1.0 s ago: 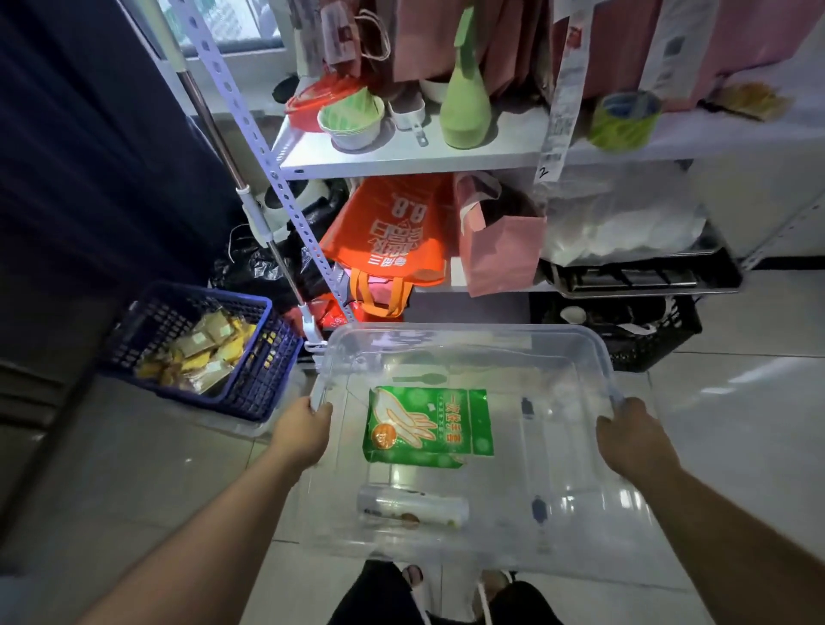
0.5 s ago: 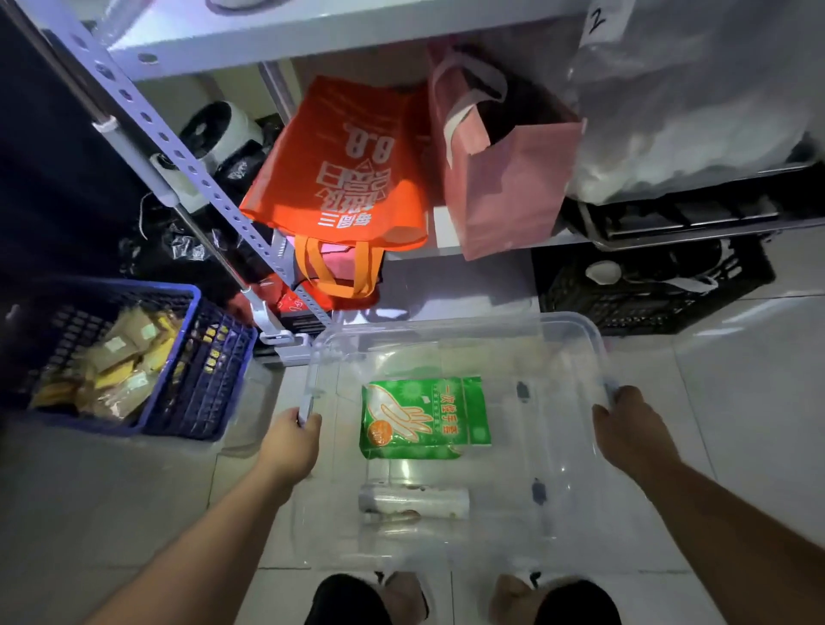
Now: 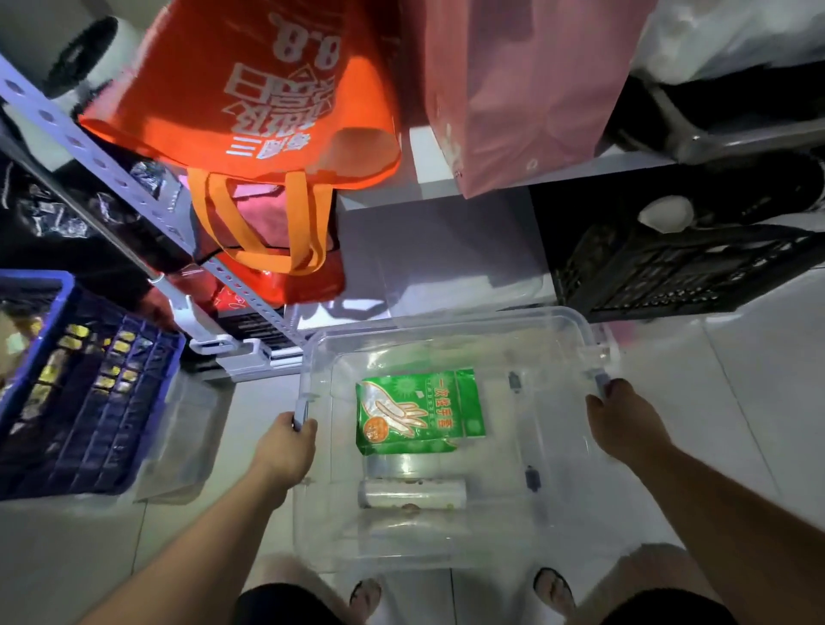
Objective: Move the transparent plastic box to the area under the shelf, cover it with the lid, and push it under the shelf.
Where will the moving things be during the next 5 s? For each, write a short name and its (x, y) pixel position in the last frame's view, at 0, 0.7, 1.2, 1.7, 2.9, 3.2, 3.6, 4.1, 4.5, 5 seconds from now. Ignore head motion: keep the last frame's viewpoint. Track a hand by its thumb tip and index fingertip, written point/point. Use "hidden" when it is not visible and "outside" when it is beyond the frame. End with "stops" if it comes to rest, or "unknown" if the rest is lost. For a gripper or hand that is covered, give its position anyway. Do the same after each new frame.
transparent plastic lid: (458, 255) (458, 255) (458, 255) (458, 255) (459, 316) (460, 346) (441, 383) (437, 423) (442, 429) (443, 428)
left hand: (307, 422)/(307, 433) (336, 423)/(337, 432) (331, 420)/(328, 421) (411, 356)/(409, 328) (449, 421)/(459, 391) (431, 377)/(428, 356) (334, 350)/(313, 334) (323, 410)/(323, 422) (334, 427)/(336, 435) (338, 426)/(323, 424)
right hand: (595, 397)/(608, 400) (547, 394)/(556, 403) (553, 389)/(558, 400) (542, 396)/(547, 382) (498, 366)/(489, 371) (509, 377)/(512, 373) (533, 403)/(540, 392) (532, 397)/(541, 382) (539, 406)/(547, 390) (535, 407)/(546, 393)

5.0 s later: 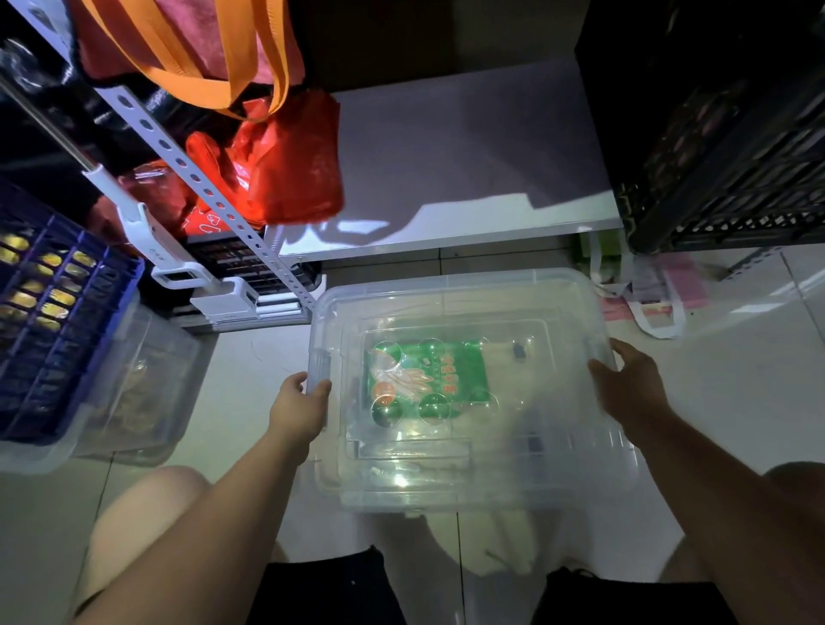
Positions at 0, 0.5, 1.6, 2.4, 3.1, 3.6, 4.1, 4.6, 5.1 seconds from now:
transparent plastic storage box: (462, 399) (460, 401) (463, 400) (471, 398) (485, 350) (474, 287) (500, 244) (567, 166) (563, 132)
transparent plastic lid: (462, 384) (461, 384) (462, 383) (468, 365) (470, 271) (456, 216) (468, 178) (528, 113) (542, 58)
left hand: (325, 376)/(307, 375) (328, 380)/(312, 391) (325, 379)/(309, 381) (308, 355)/(300, 355) (240, 211)/(228, 247) (234, 145)/(219, 175) (222, 148)/(222, 148) (370, 123)/(338, 80) (406, 119)/(346, 105)
right hand: (589, 362)/(601, 347) (588, 357)/(623, 360) (591, 361)/(604, 378) (611, 332)/(607, 348) (734, 236)/(685, 243) (741, 187)/(699, 196) (708, 180)/(696, 190) (663, 158)/(629, 180) (603, 103)/(566, 134)

